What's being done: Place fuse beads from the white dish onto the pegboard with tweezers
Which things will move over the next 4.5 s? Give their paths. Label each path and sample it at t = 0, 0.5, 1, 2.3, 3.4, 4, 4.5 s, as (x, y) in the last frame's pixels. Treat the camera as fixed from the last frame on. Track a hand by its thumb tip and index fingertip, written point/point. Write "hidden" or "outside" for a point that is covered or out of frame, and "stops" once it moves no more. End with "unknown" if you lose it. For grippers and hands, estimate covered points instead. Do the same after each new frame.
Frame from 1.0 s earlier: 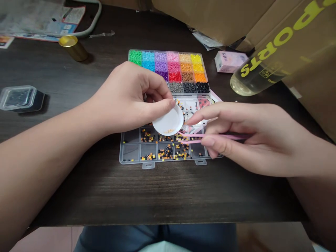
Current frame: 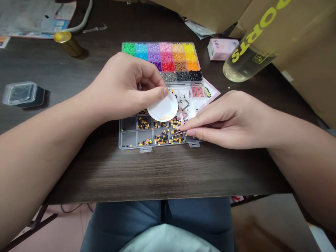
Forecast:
pink tweezers: (190, 129) (187, 132) (188, 123) (185, 127) (193, 115) (197, 105) (191, 116)
right hand: (188, 132)/(184, 145) (185, 135)/(193, 149) (182, 129)/(175, 132) (179, 133)/(174, 138) (191, 117)/(180, 121) (184, 112)/(178, 116) (185, 122)/(184, 129)

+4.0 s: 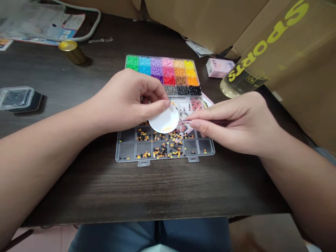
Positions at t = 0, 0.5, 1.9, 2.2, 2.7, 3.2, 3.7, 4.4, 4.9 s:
pink tweezers: (197, 120) (191, 131) (190, 133) (195, 121) (192, 126) (180, 134) (179, 131) stops
left hand: (170, 108)/(166, 111) (169, 106)/(164, 109) (169, 108)/(165, 110) (172, 108)/(166, 112) (171, 105)/(166, 110) (171, 105)/(168, 108) (170, 104)/(166, 107) (172, 101)/(165, 103) (171, 100)/(165, 104)
right hand: (185, 126)/(179, 130) (185, 137)/(183, 143) (186, 140)/(187, 148) (185, 125)/(180, 129) (185, 131)/(176, 131) (175, 137)/(178, 151) (175, 134)/(181, 148) (174, 136)/(175, 148) (176, 133)/(177, 145)

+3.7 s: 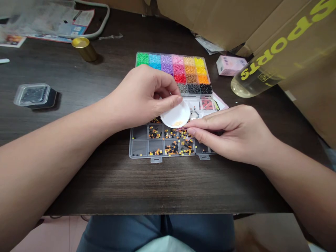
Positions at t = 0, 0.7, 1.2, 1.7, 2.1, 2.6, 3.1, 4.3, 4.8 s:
pink tweezers: (190, 128) (189, 128) (191, 128) (190, 129) (197, 115) (197, 128) (199, 128) (195, 116) (190, 125)
right hand: (187, 131)/(191, 145) (185, 133)/(186, 145) (188, 131)/(188, 142) (188, 133)/(183, 143) (193, 121)/(184, 122) (194, 131)/(188, 142) (196, 131)/(190, 139) (190, 120)/(180, 121) (184, 128)/(182, 142)

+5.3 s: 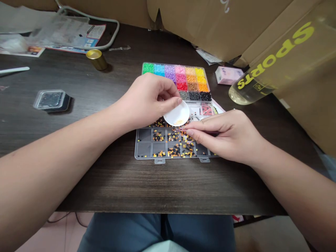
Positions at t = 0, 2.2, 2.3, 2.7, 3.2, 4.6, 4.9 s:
pink tweezers: (190, 129) (184, 136) (184, 136) (184, 137) (184, 138) (182, 137) (184, 134)
right hand: (184, 134)/(184, 142) (182, 137)/(183, 151) (180, 139)/(185, 154) unknown

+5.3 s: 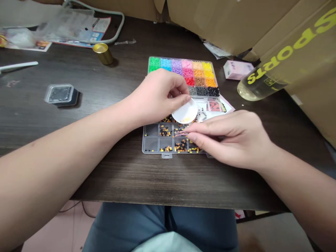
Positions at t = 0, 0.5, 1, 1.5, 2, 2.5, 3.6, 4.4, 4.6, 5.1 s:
pink tweezers: (189, 132) (186, 144) (184, 143) (183, 144) (182, 143) (192, 144) (187, 147) (183, 138) (182, 134) (256, 74)
right hand: (188, 133)/(180, 137) (183, 146)/(189, 161) (182, 144)/(186, 160) (179, 148)/(184, 161) (181, 145)/(186, 160) (189, 144)/(185, 153) (186, 147)/(205, 166) (182, 138)/(174, 142) (181, 137)/(171, 140) (240, 61)/(236, 74)

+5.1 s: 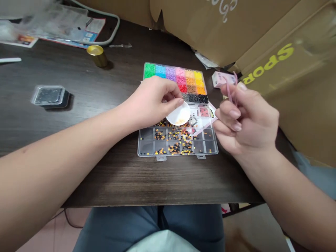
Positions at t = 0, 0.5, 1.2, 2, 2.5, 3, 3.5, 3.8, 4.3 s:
small white round dish: (178, 113) (174, 110) (174, 113) (167, 103) (169, 107) (173, 107) (170, 93) (170, 96) (175, 109)
pink tweezers: (232, 92) (205, 116) (209, 116) (190, 113) (197, 117) (198, 120) (198, 121) (203, 106) (207, 101)
left hand: (179, 103)/(176, 107) (183, 102)/(177, 104) (183, 102)/(177, 107) (175, 93)/(175, 94) (175, 94)/(169, 96) (183, 91)/(173, 98) (178, 78)/(168, 85) (173, 82)/(174, 89) (181, 96)/(179, 103)
right hand: (220, 81)/(218, 90) (198, 119)/(193, 117) (201, 121)/(198, 115) (187, 116)/(180, 119) (195, 121)/(191, 124) (197, 122)/(194, 128) (195, 123)/(196, 131) (196, 110)/(195, 111) (197, 102)/(193, 100)

